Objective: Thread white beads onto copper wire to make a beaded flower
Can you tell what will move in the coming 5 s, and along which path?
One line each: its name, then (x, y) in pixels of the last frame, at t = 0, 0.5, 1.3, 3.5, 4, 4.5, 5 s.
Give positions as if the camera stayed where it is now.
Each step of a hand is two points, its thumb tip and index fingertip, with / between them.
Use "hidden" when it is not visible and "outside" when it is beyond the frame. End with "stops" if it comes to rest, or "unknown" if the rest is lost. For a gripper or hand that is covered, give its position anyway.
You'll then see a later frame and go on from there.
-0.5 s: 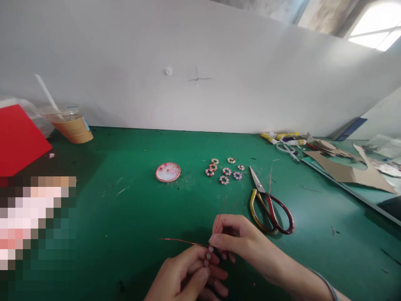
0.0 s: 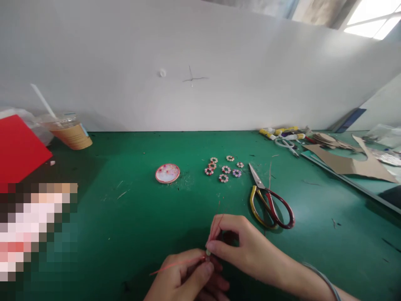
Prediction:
copper wire with white beads: (207, 255) (208, 259) (208, 254) (204, 254) (199, 250) (195, 247) (208, 273)
right hand: (209, 245)/(215, 252) (206, 250)/(214, 260) (219, 228)/(228, 239) unknown

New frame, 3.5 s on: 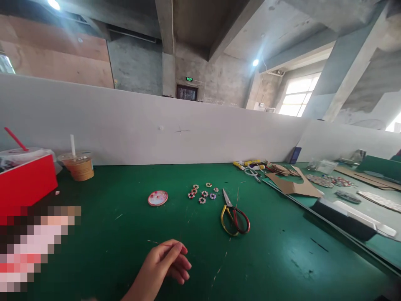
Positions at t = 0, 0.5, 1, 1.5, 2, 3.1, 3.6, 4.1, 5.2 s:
copper wire with white beads: (182, 245) (180, 243) (177, 242) (184, 261) (186, 254) (180, 246) (184, 244) (189, 252) (192, 260)

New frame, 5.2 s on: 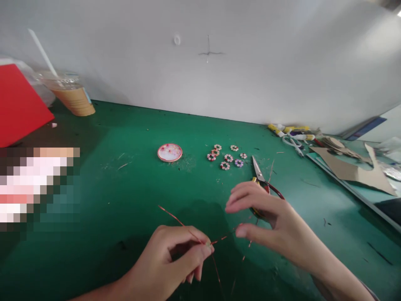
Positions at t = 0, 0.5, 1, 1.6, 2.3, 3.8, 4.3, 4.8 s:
copper wire with white beads: (209, 244) (210, 260) (214, 271) (210, 254) (209, 248) (204, 235) (207, 246) (211, 260)
left hand: (211, 244)/(211, 258) (210, 268)/(194, 289) (216, 278)/(214, 287) (211, 254)/(211, 269) (210, 246)/(208, 258) (207, 230)/(204, 245) (209, 236)/(207, 254) (215, 259)/(209, 279)
right hand: (230, 227)/(227, 212) (218, 256)/(229, 288) (182, 239)/(195, 257) (200, 236)/(226, 261) (226, 236)/(259, 263) (216, 281)/(212, 264) (224, 253)/(218, 258) (217, 261)/(232, 259)

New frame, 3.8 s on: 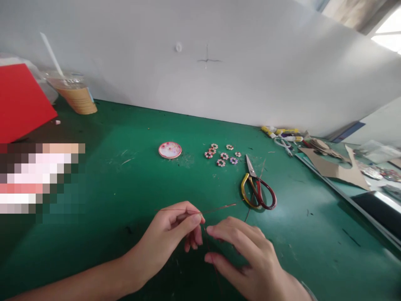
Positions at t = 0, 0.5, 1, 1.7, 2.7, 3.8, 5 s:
copper wire with white beads: (202, 217) (205, 225) (208, 236) (213, 270) (216, 249) (216, 258) (209, 237)
left hand: (205, 213)/(202, 226) (207, 217)/(204, 233) (211, 236)/(206, 253) (216, 277)/(214, 296) (213, 246)/(216, 262) (218, 260)/(220, 289) (209, 247)/(216, 235)
right hand: (212, 252)/(209, 238) (219, 229)/(214, 232) (213, 233)/(225, 234) (201, 247)/(213, 244) (223, 223)/(211, 220) (212, 251)/(216, 249) (216, 252)/(230, 267)

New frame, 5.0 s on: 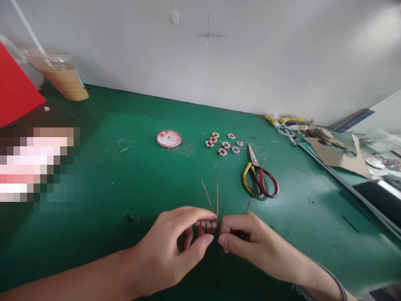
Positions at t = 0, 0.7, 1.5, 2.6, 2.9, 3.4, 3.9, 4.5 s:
left hand: (209, 234)/(217, 223) (211, 235)/(213, 234) (211, 231)/(211, 233) (210, 230)/(209, 238) (212, 230)/(217, 233) (204, 228)/(211, 232) (201, 223)/(210, 228) (201, 224)/(209, 231)
right hand: (217, 239)/(231, 253) (211, 230)/(217, 237) (218, 223)/(219, 231) (219, 226)/(218, 234) (220, 222)/(220, 233) (219, 221)/(215, 229) (217, 225)/(215, 232) (219, 224)/(215, 236)

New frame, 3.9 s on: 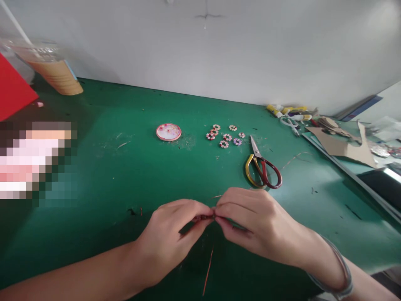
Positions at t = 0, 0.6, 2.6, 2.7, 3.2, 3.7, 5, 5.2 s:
copper wire with white beads: (211, 217) (211, 217) (209, 202) (209, 205) (209, 206) (211, 211) stops
left hand: (204, 215)/(213, 219) (203, 216)/(212, 222) (214, 204)/(211, 208) (216, 207)/(211, 211) (211, 202)/(207, 216) (212, 204)/(213, 221) (214, 206)/(213, 226) (211, 204)/(212, 224)
right hand: (220, 216)/(218, 223) (222, 215)/(218, 227) (241, 221)/(224, 204) (239, 216)/(222, 203) (225, 225)/(214, 223) (208, 200)/(222, 212) (209, 195)/(222, 207) (212, 182)/(218, 200)

